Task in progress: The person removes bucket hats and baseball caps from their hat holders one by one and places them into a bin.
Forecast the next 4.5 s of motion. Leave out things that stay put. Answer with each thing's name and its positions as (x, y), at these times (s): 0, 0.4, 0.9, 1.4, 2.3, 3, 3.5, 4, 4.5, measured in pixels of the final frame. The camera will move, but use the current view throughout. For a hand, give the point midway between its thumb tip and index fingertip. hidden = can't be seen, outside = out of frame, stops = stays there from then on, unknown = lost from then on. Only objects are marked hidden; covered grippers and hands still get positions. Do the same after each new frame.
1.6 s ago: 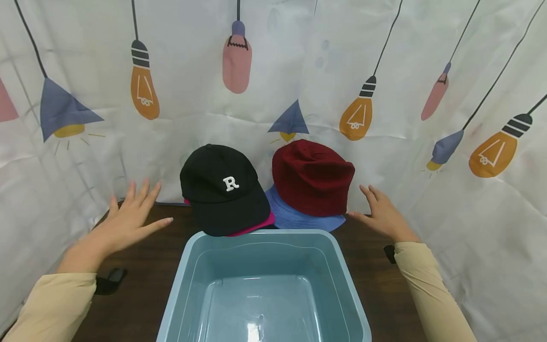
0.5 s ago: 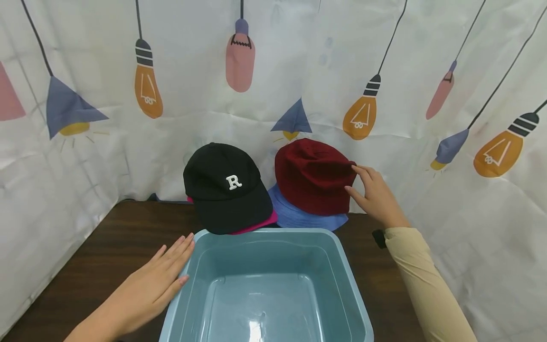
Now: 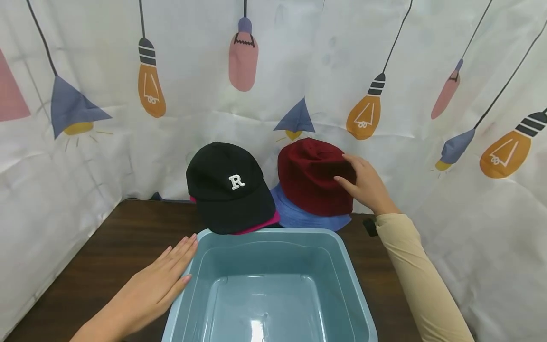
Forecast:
dark red bucket hat: (315, 176) (315, 177) (315, 177) (317, 178) (321, 181) (319, 186) (312, 189) (308, 192) (306, 198)
right hand: (333, 167) (328, 166) (330, 168) (334, 163) (325, 162) (315, 181) (311, 190) (309, 192) (303, 198)

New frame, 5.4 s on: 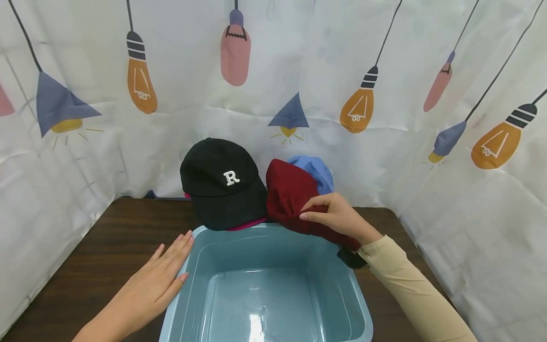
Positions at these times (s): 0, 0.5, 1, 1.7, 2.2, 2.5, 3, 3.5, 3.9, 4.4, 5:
dark red bucket hat: (299, 201) (296, 210) (292, 218) (288, 229) (285, 237) (281, 243) (274, 250) (275, 261) (266, 275) (259, 297) (262, 309)
right hand: (293, 219) (287, 241) (286, 261) (285, 281) (281, 294) (278, 300) (272, 306) (261, 311) (249, 320) (253, 334) (274, 326)

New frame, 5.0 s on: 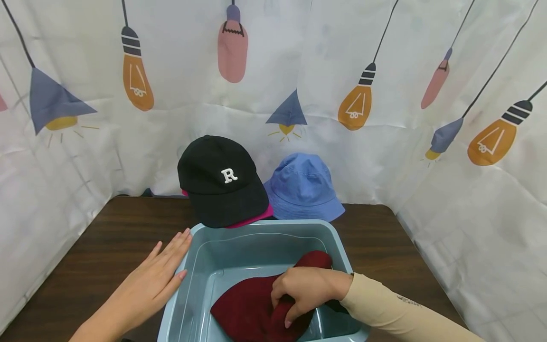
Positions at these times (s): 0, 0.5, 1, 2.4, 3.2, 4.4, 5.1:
dark red bucket hat: (261, 306) (270, 293) (265, 298) (267, 312) stops
right hand: (272, 323) (263, 270) (264, 278) (275, 290) (279, 272) (284, 245) (290, 233)

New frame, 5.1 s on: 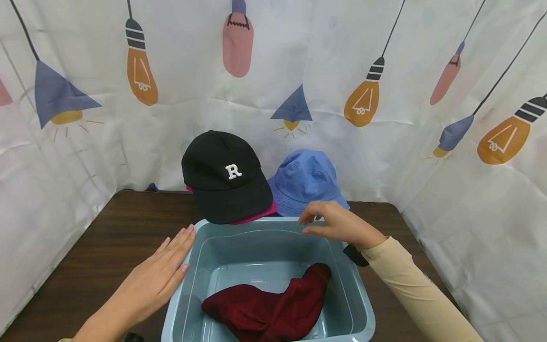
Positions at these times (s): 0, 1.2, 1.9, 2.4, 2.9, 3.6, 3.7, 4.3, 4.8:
right hand: (294, 231) (308, 205) (312, 193) (314, 177) (316, 166) (315, 166) (315, 165) (318, 162) (320, 156)

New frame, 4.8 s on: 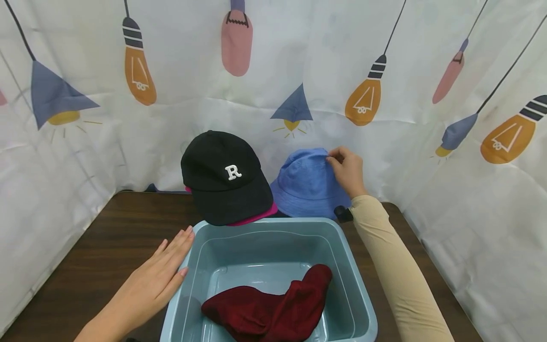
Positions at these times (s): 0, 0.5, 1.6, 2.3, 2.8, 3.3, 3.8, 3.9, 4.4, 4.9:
light blue bucket hat: (310, 184) (312, 181) (320, 179) (326, 180) (336, 181) (340, 172) (338, 168) (339, 167) (341, 168) (328, 177)
right hand: (321, 156) (327, 144) (332, 151) (338, 162) (355, 168) (356, 151) (355, 144) (357, 144) (365, 149) (349, 158)

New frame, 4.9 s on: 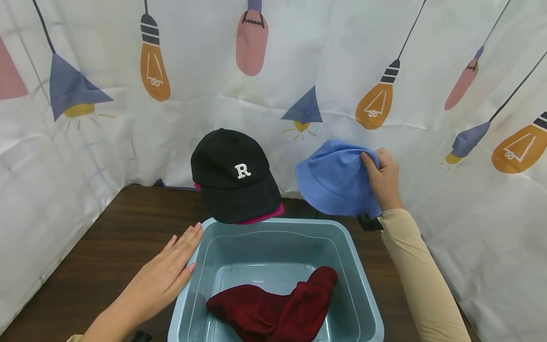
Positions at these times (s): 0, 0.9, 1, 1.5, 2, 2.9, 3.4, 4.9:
light blue bucket hat: (339, 180) (334, 189) (332, 193) (330, 209) (325, 228) (303, 235) (285, 250) (267, 277)
right hand: (361, 161) (350, 174) (347, 177) (332, 191) (319, 223) (298, 251) (286, 287) (276, 331)

